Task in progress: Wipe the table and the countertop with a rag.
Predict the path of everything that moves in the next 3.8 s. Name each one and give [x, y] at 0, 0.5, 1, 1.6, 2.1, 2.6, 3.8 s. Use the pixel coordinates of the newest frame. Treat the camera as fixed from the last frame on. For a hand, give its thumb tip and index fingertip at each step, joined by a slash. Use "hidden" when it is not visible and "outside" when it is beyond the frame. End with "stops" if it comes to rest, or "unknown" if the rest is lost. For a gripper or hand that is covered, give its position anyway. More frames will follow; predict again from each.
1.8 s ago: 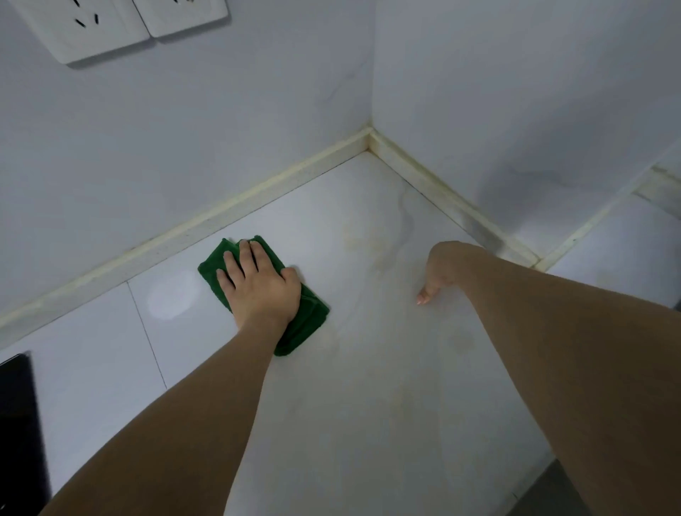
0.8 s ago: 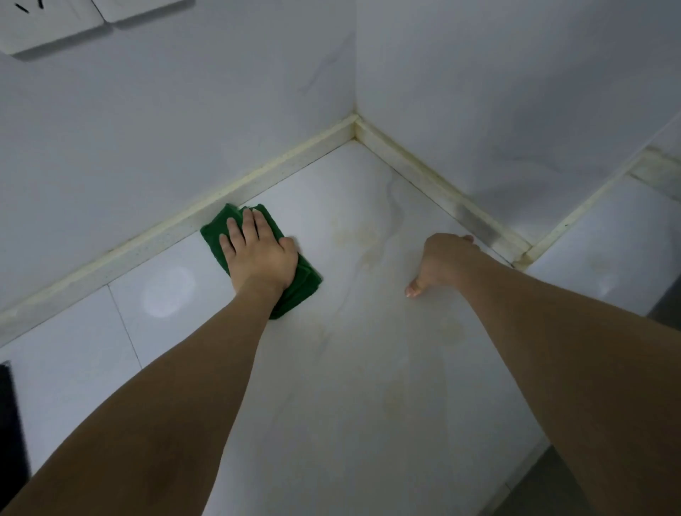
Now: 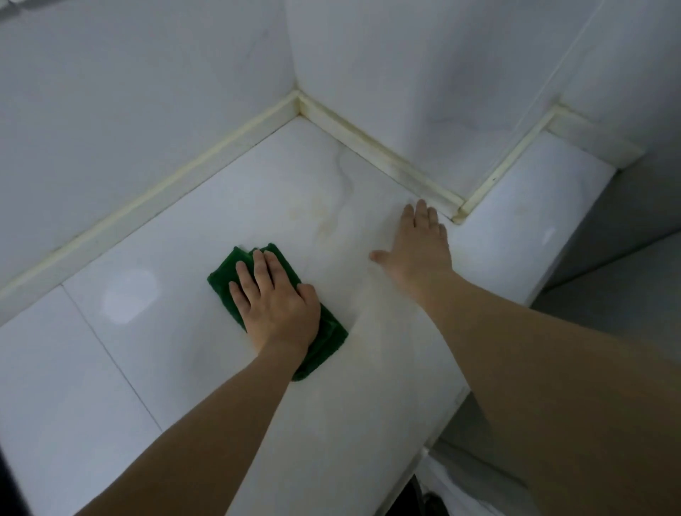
green rag: [278, 310] [278, 313] [370, 399] [380, 378] [299, 312] [243, 245] [233, 220]
left hand: [297, 284]/[261, 253] [300, 289]/[265, 259] [388, 370]/[345, 335] [393, 348]/[350, 316] [312, 283]/[273, 257] [256, 219]/[224, 197] [247, 193]/[215, 176]
right hand: [374, 252]/[415, 201] [429, 342]/[489, 299] [428, 345]/[492, 298] [430, 346]/[484, 303] [418, 279]/[436, 268] [365, 245]/[403, 207] [364, 244]/[398, 212]

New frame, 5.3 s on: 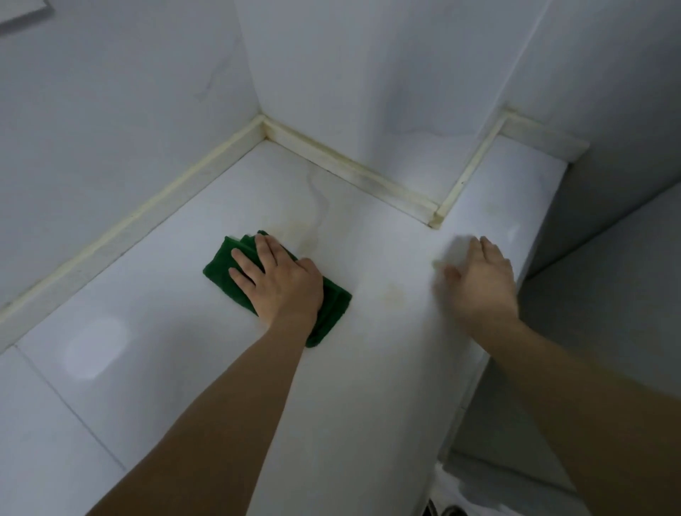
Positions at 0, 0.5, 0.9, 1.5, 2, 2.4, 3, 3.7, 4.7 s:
green rag: [278, 287] [280, 290] [390, 359] [394, 354] [379, 327] [305, 293] [223, 241] [229, 232] [261, 171]
left hand: [295, 259]/[262, 235] [299, 267]/[269, 242] [407, 330]/[369, 299] [421, 329]/[386, 296] [404, 303]/[367, 273] [326, 268]/[293, 241] [243, 217]/[215, 193] [254, 211]/[233, 182] [276, 176]/[281, 143]
right hand: [449, 261]/[477, 234] [465, 300]/[493, 283] [478, 302]/[488, 290] [487, 303]/[490, 287] [488, 312]/[497, 284] [394, 259]/[395, 237] [354, 215]/[367, 212] [354, 212]/[365, 206] [356, 211]/[365, 205]

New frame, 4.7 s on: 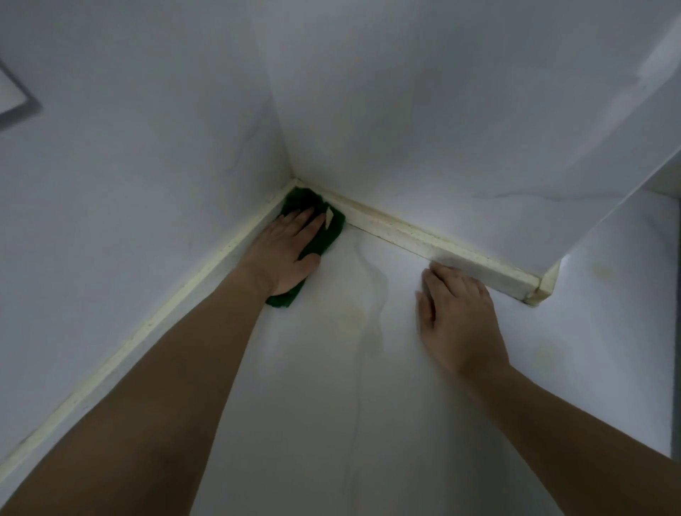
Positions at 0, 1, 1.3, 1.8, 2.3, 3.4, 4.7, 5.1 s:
green rag: [299, 246] [302, 299] [328, 257] [326, 296] [345, 285] [345, 316] [391, 343] [397, 296]
left hand: [317, 250]/[320, 210] [318, 308]/[326, 266] [346, 261]/[349, 226] [347, 309]/[352, 264] [364, 285]/[370, 248] [378, 304]/[367, 266] [410, 340]/[422, 295] [419, 296]/[425, 260]
right hand: [426, 293]/[431, 279] [426, 295]/[431, 280] [428, 295]/[434, 279] [427, 294]/[432, 276] [427, 296]/[432, 275] [436, 290]/[434, 276] [599, 428]/[610, 388] [598, 429]/[604, 391]

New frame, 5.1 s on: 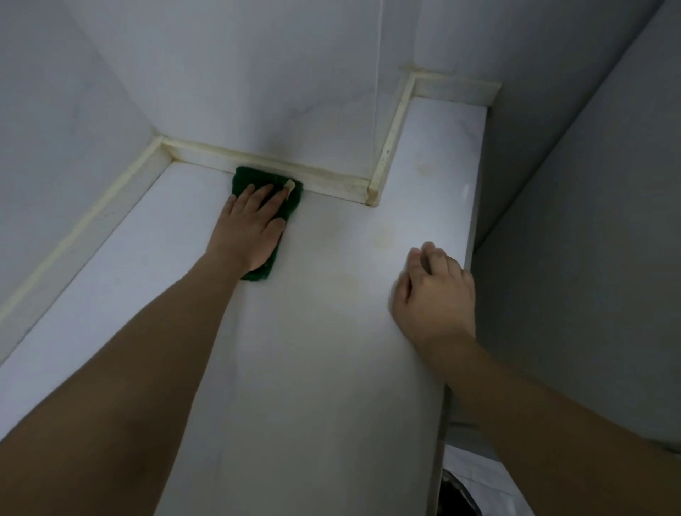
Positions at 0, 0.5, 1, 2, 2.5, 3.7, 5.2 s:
green rag: [262, 220] [278, 284] [291, 230] [313, 236] [325, 286] [365, 269] [397, 261]
left hand: [278, 215]/[281, 185] [299, 276]/[298, 236] [312, 224]/[309, 191] [341, 234]/[336, 197] [355, 287]/[350, 239] [392, 262]/[395, 220] [337, 244]/[311, 216]
right hand: [407, 276]/[417, 252] [405, 279]/[418, 254] [406, 277]/[419, 256] [410, 280]/[418, 259] [410, 279]/[418, 257] [452, 266]/[453, 242] [392, 222]/[404, 190]

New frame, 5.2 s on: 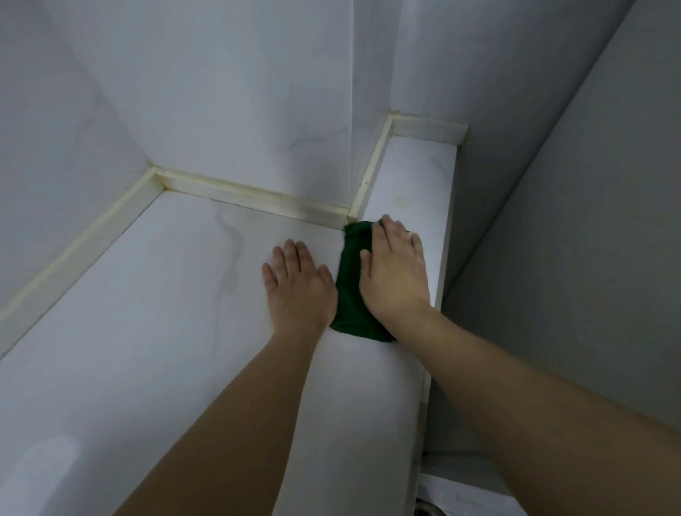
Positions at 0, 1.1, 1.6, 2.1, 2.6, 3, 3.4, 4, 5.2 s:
green rag: [375, 282] [393, 279] [387, 248] [399, 231] [400, 224] [409, 197] [401, 190] [401, 173] [422, 195]
left hand: [319, 266]/[295, 241] [321, 265]/[296, 240] [311, 235]/[281, 219] [309, 225]/[277, 214] stops
right hand: [369, 245]/[379, 216] [378, 256]/[401, 230] [374, 226]/[380, 201] [386, 210]/[395, 188] [384, 208]/[387, 184] [405, 181]/[423, 165] [384, 176]/[391, 156] [388, 159]/[394, 141] [414, 180]/[435, 166]

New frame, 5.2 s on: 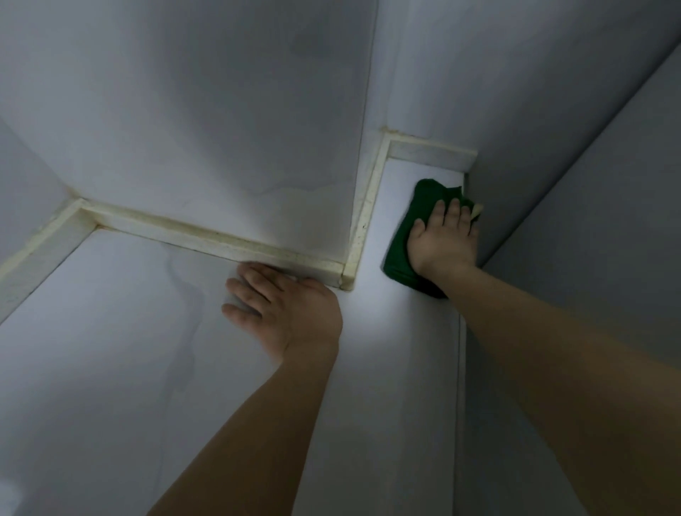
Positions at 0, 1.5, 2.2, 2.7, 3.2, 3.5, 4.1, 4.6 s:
green rag: [431, 238] outside hidden hidden hidden hidden hidden hidden
left hand: [295, 284]/[249, 270] outside unknown
right hand: [422, 221]/[445, 202] [440, 457]/[417, 409] unknown

